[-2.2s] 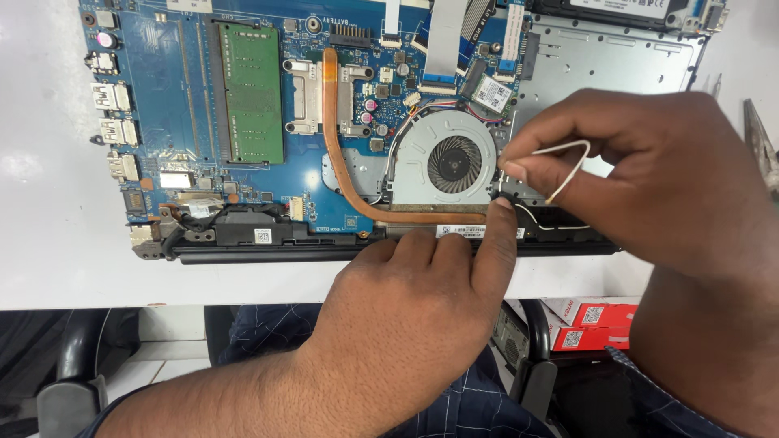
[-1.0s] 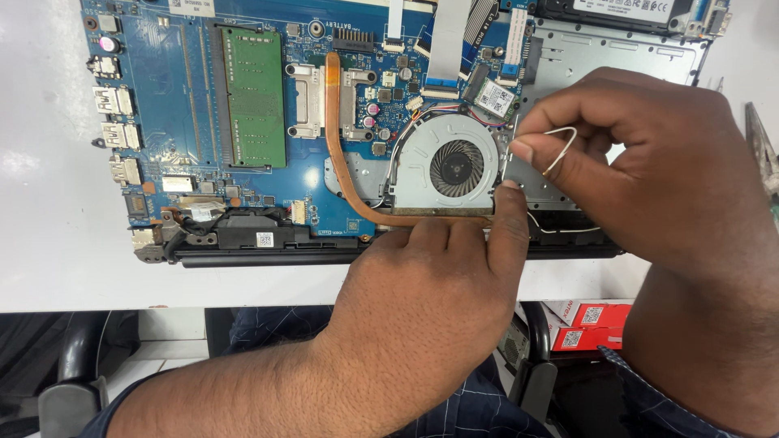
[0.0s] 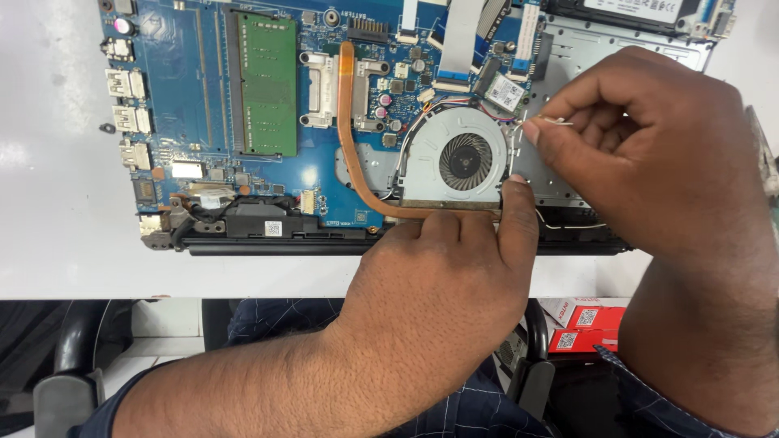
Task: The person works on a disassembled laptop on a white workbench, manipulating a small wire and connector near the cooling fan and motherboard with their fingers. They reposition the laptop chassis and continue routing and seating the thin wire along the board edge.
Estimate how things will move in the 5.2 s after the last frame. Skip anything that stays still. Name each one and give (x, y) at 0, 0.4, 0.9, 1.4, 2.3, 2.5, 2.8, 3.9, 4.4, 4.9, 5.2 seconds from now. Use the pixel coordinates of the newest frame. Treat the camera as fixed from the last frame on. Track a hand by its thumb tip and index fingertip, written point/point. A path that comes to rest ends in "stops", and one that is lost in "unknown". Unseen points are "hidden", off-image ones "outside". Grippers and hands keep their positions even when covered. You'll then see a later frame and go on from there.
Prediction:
thin white antenna wire: (520, 134) (524, 126) (542, 101) (528, 96) (522, 113) (524, 115) (525, 115) (527, 111) (528, 114) (529, 106) (530, 105)
left hand: (484, 256)/(506, 183) (479, 269)/(505, 186) (476, 152)/(487, 89) (486, 198)/(507, 133) (517, 235)/(500, 131) (519, 241)/(499, 137) (522, 245)/(497, 143) (511, 218)/(504, 134) (519, 209)/(507, 125) (496, 157)/(510, 102) (496, 158)/(507, 100)
right hand: (536, 128)/(555, 118) (548, 115)/(560, 83) (552, 94)/(569, 73) (551, 98)/(564, 80) (539, 111)/(545, 87) (546, 107)/(554, 87) (549, 103)/(547, 79) (557, 107)/(550, 88) (558, 110)/(545, 95) (556, 104)/(545, 91) (551, 109)/(548, 89)

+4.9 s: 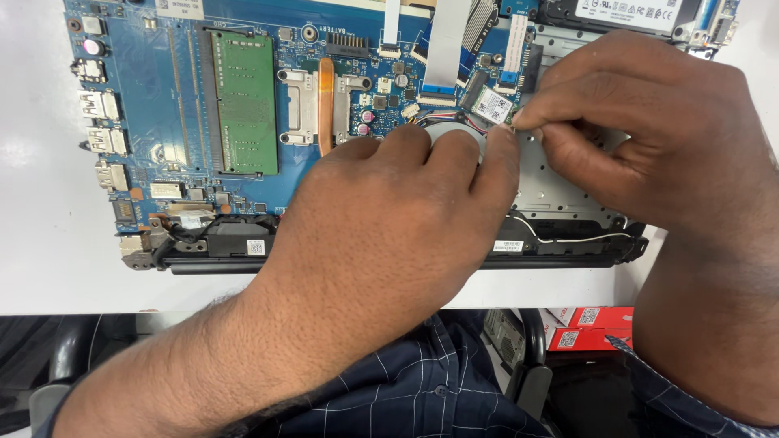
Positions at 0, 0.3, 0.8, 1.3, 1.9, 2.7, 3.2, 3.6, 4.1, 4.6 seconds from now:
thin white antenna wire: (512, 129) (513, 127) (526, 116) (506, 219) (506, 223) (508, 153) (530, 138) (541, 124) (518, 227) (501, 185)
left hand: (477, 184)/(489, 130) (477, 183)/(488, 126) (470, 173)/(485, 115) (489, 155)/(513, 107) (472, 148)/(529, 65) (455, 153)/(500, 87) (476, 151)/(532, 62) (498, 153)/(528, 70) (515, 147)/(523, 99) (511, 151)/(524, 96)
right hand: (542, 123)/(530, 111) (538, 128)/(534, 110) (543, 121)/(543, 104) (541, 155)/(570, 129) (563, 114)/(563, 104) (561, 118)/(550, 113) (555, 124)/(571, 117) (553, 135)/(585, 122) (530, 144)/(545, 128) (527, 159)/(531, 152)

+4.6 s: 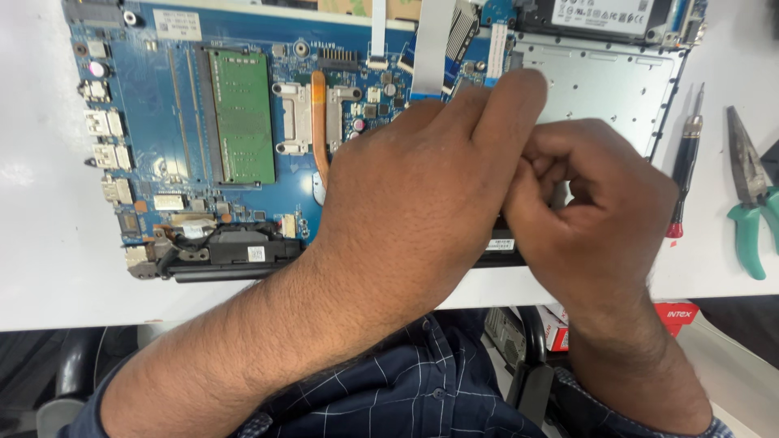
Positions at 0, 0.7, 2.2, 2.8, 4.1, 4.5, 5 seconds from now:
thin white antenna wire: (497, 182) (470, 120) (475, 118) (491, 123) hidden hidden hidden
left hand: (505, 149)/(514, 97) (400, 146)/(419, 49) (403, 150)/(419, 65) (450, 163)/(444, 130) (443, 163)/(433, 139) (438, 165)/(439, 129) (439, 171)/(440, 135)
right hand: (521, 157)/(524, 150) (500, 141)/(517, 129) (518, 136)/(580, 127) (500, 151)/(510, 129) (477, 136)/(483, 105) (481, 141)/(480, 105) (483, 154)/(478, 110)

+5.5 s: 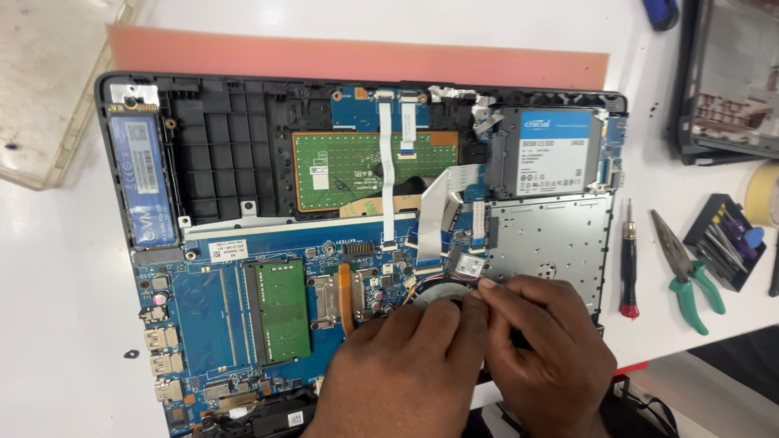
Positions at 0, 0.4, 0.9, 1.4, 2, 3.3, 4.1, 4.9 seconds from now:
thin white antenna wire: hidden hidden hidden hidden (503, 303) (496, 282) (497, 312) (515, 331)
right hand: (496, 299)/(494, 280) (505, 306)/(509, 284) (460, 286)/(462, 280) (486, 297)/(469, 289) (515, 293)/(501, 276) (522, 278)/(518, 254) (507, 288)/(519, 288) (530, 307)/(536, 293)

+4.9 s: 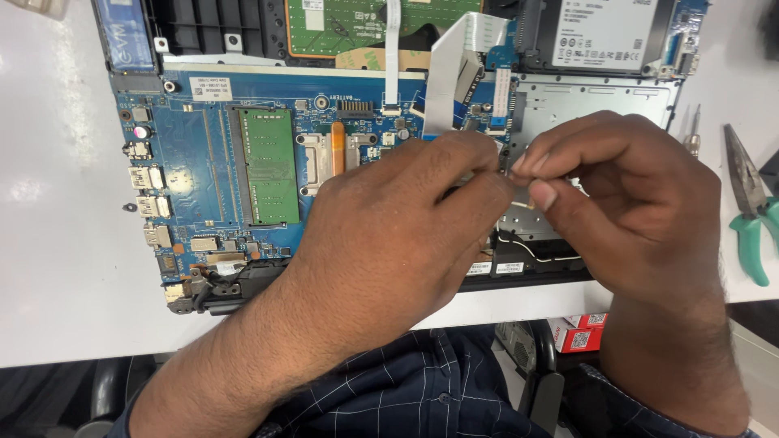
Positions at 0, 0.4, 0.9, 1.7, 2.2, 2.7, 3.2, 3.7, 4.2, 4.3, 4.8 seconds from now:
thin white antenna wire: (520, 204) (512, 250) (512, 235) hidden hidden hidden (503, 192) (501, 193) (502, 188) (504, 184) (515, 171)
left hand: (486, 213)/(497, 193) (471, 237)/(486, 207) (512, 241)/(529, 208) (518, 160)/(528, 146) unknown
right hand: (544, 187)/(552, 165) (548, 209)/(551, 189) (518, 226)/(520, 206) (507, 153)/(503, 130) unknown

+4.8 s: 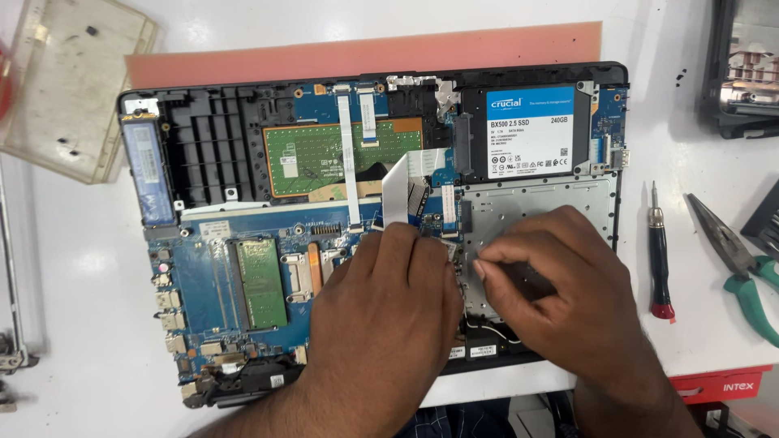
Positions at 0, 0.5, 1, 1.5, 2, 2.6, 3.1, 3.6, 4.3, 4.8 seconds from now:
thin white antenna wire: (464, 292) (464, 243) (457, 256) (460, 286) (476, 312) (482, 328) (493, 360) (492, 358) (498, 351) (503, 353)
left hand: (453, 280)/(432, 269) (451, 257)/(438, 234) (444, 268)/(435, 249) (434, 303)/(433, 265) (454, 298)/(458, 280) (448, 333)/(466, 304) (457, 323)/(463, 315) (461, 321)/(465, 306) (464, 320)/(458, 312) (458, 323)/(454, 318)
right hand: (481, 267)/(491, 250) (496, 266)/(489, 243) (480, 275)/(469, 249) (487, 276)/(480, 258) (508, 278)/(508, 270) (507, 283)/(513, 278) (516, 284)/(512, 276) (509, 287)/(505, 276) (496, 299)/(488, 287) (510, 286)/(494, 282)

